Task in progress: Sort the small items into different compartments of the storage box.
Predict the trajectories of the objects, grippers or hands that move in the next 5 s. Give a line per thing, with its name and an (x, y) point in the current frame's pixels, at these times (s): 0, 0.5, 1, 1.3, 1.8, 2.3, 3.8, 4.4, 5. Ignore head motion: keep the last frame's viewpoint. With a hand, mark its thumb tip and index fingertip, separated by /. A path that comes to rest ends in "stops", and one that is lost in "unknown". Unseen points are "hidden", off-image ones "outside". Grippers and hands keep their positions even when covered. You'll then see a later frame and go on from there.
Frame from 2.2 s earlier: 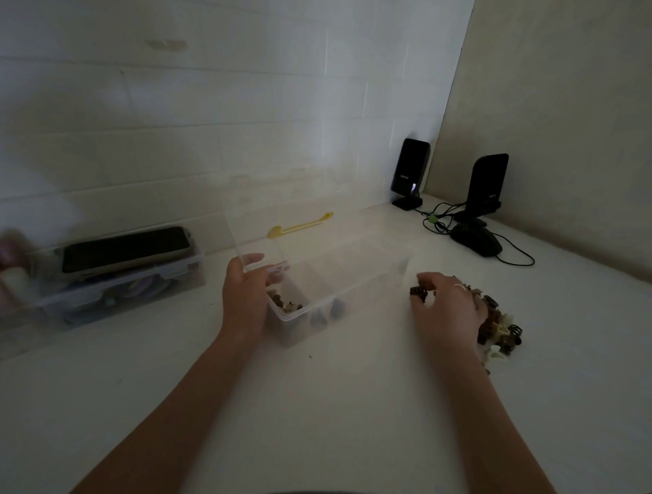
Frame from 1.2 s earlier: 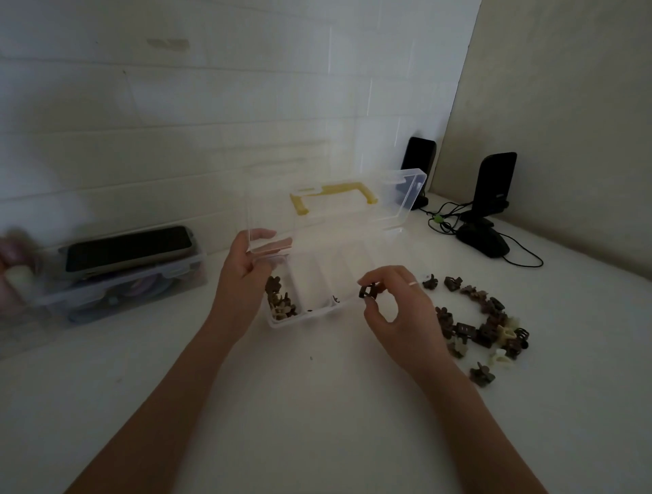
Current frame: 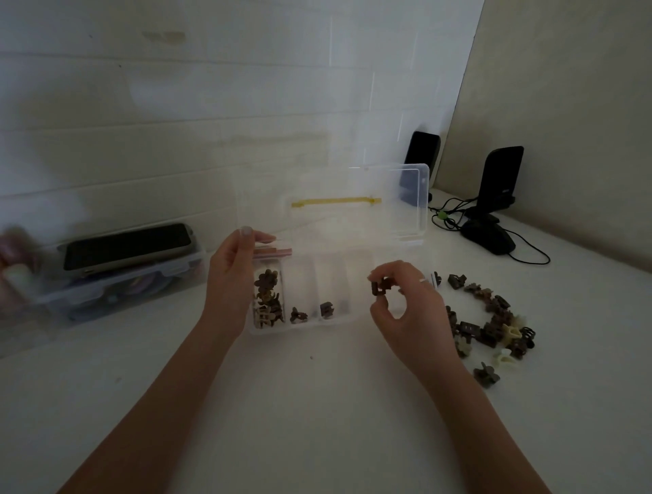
clear compartment storage box with yellow handle: (339, 257) (341, 258) (341, 256) (342, 255) (338, 256) (340, 256) (337, 255) (334, 256) (317, 252)
small dark square hair clip: (381, 287) (357, 297) (357, 301) (356, 304) (355, 309) (362, 312) (325, 308) (327, 307) hidden
left hand: (245, 227)/(271, 241) (247, 227)/(273, 238) (249, 226)/(274, 238) (250, 228)/(273, 239) (247, 227)/(271, 238) (247, 226)/(272, 238) (246, 227)/(271, 237) (244, 226)/(270, 237) (232, 226)/(255, 239)
right hand: (380, 299)/(369, 281) (360, 298)/(358, 287) (317, 319)/(320, 317) (325, 323)/(338, 323) (396, 294)/(385, 288) (338, 314)/(360, 315) (328, 301)/(327, 300) (455, 300)/(448, 272) (469, 255)/(482, 247)

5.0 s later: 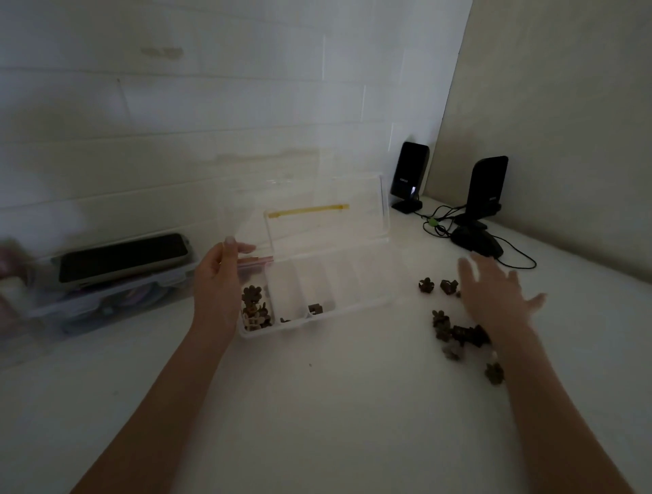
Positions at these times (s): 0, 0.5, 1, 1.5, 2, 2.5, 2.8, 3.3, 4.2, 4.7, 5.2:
clear compartment storage box with yellow handle: (314, 261) (316, 262) (293, 251) (297, 254) (298, 255) (300, 254) (300, 254) (329, 249) stops
small taupe hair clip: hidden hidden hidden hidden hidden (385, 301) (383, 301) (392, 277) (356, 288) (353, 291) hidden
olive flower hair clip: (494, 373) (500, 383) (469, 369) (431, 418) stops
pile of brown and cream hair clips: (461, 328) (448, 330) (426, 327) (420, 344) (394, 330) (397, 325) stops
left hand: (230, 236)/(253, 248) (230, 237)/(253, 249) (202, 238)/(228, 248) (206, 239)/(230, 250) (207, 238)/(232, 248) (209, 234)/(236, 244) (210, 235)/(238, 246) (250, 225)/(273, 239) stops
right hand: (460, 261)/(472, 253) (439, 274)/(424, 276) (389, 253)/(374, 275) (456, 265)/(408, 283) (419, 305)/(410, 296) (385, 296)/(381, 299) (381, 295)/(380, 289) (396, 269)/(390, 262) (361, 287)/(355, 283) (352, 292)/(336, 282) (328, 302)/(297, 285)

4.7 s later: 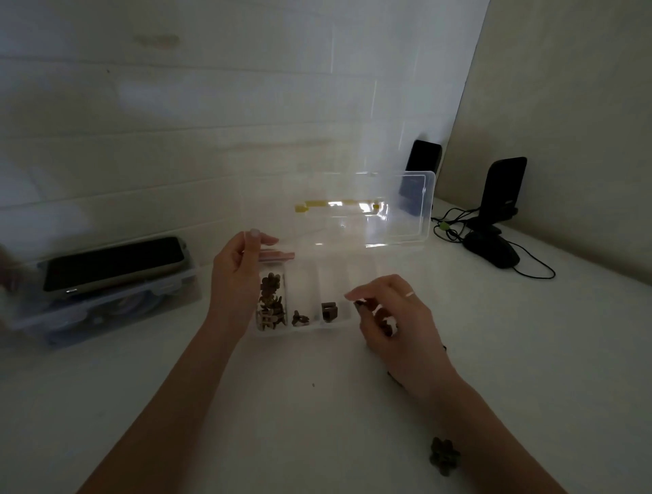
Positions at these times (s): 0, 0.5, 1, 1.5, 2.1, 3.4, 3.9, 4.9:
small taupe hair clip: (361, 305) hidden hidden hidden (318, 289) (295, 309) stops
small dark brown claw clip: hidden hidden hidden hidden hidden (380, 325) (368, 336) (323, 294)
right hand: (361, 307)/(343, 296) (334, 317)/(300, 296) (335, 313)/(295, 295) (339, 315)/(297, 279) (318, 294)/(300, 270) (376, 311)/(369, 299) (356, 325)/(366, 327) (383, 325)/(368, 333)

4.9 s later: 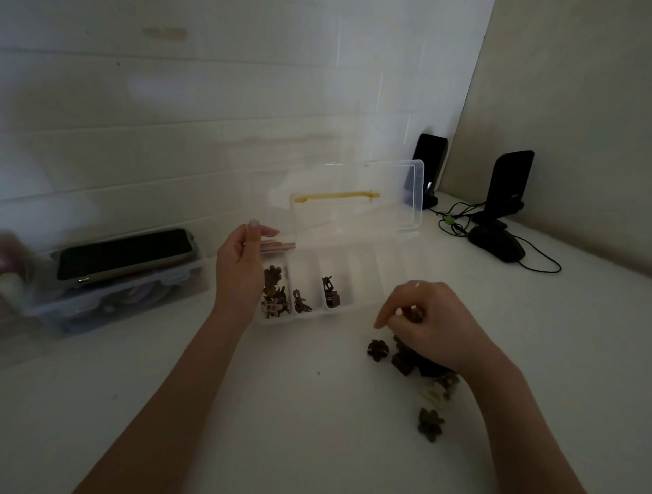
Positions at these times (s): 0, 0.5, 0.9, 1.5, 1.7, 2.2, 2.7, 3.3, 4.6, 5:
dark brown flower hair clip: (378, 349) (362, 322) (293, 280) hidden hidden hidden hidden hidden hidden hidden
beige claw hair clip: hidden hidden hidden hidden (412, 316) (407, 314) (382, 310) (409, 274) (307, 300) (306, 305)
right hand: (388, 315)/(372, 323) (353, 331)/(343, 315) (292, 291)/(299, 278) (406, 284)/(405, 282) (429, 305)/(414, 301) (405, 313)/(398, 309) (389, 303)/(379, 301) (412, 273)/(416, 272) (307, 300)/(306, 281) (415, 273)/(418, 281)

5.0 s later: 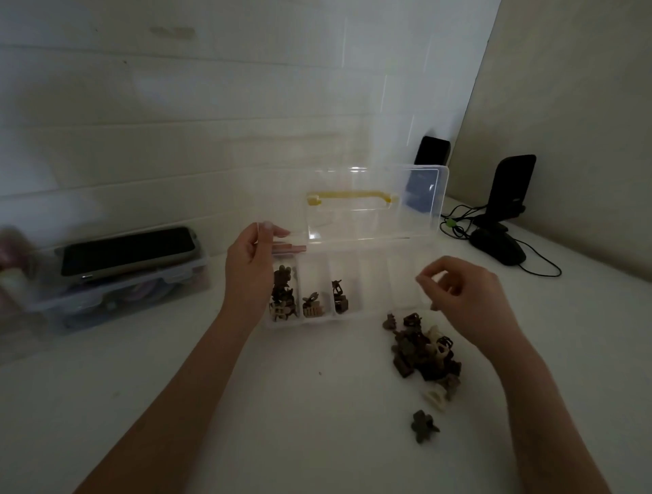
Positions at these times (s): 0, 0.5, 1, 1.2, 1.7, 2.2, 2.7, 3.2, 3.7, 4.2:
clear compartment storage box with yellow handle: (354, 251) (338, 245) stops
dark narrow hair clip: (412, 321) (412, 321) (397, 302) (373, 277) (363, 297) stops
light brown small hair clip: (389, 323) (389, 323) (389, 323) (389, 323) (389, 323) (383, 317) (345, 294) (307, 301) stops
taupe flower hair clip: hidden hidden hidden hidden hidden hidden hidden (395, 346) (397, 347) (365, 322)
right hand: (417, 275)/(421, 282) (418, 307)/(408, 297) (390, 308)/(395, 299) (367, 289)/(367, 273) (392, 290)/(402, 313) (380, 319)/(378, 308) (341, 295)/(330, 281) (361, 265)/(352, 255) (396, 343)/(378, 333) (369, 315)/(359, 316)

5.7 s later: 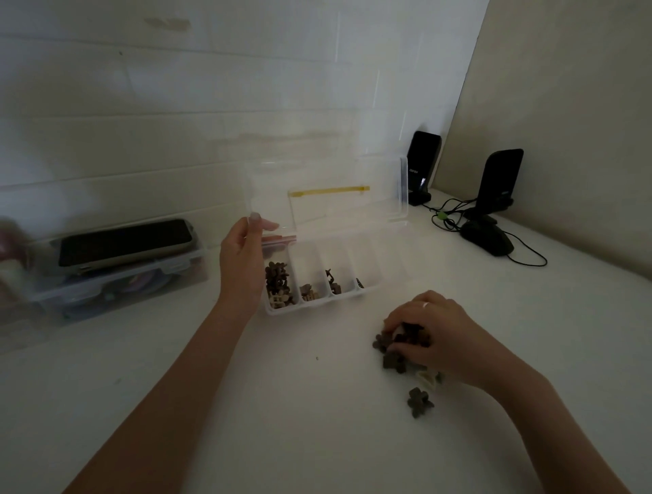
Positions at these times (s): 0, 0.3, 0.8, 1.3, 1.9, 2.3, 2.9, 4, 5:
brown flower hair clip: (384, 342) (366, 324) (288, 258) hidden hidden hidden hidden hidden hidden
brown square hair clip: hidden hidden hidden (394, 340) (394, 339) (395, 327) (362, 302) (386, 258) (341, 282)
right hand: (385, 344)/(377, 327) (370, 338)/(366, 317) (293, 266)/(286, 244) (355, 272)/(348, 264) (398, 346)/(382, 324) (395, 337)/(392, 319) (357, 313)/(366, 296) (383, 267)/(387, 255) (366, 392)/(361, 346)

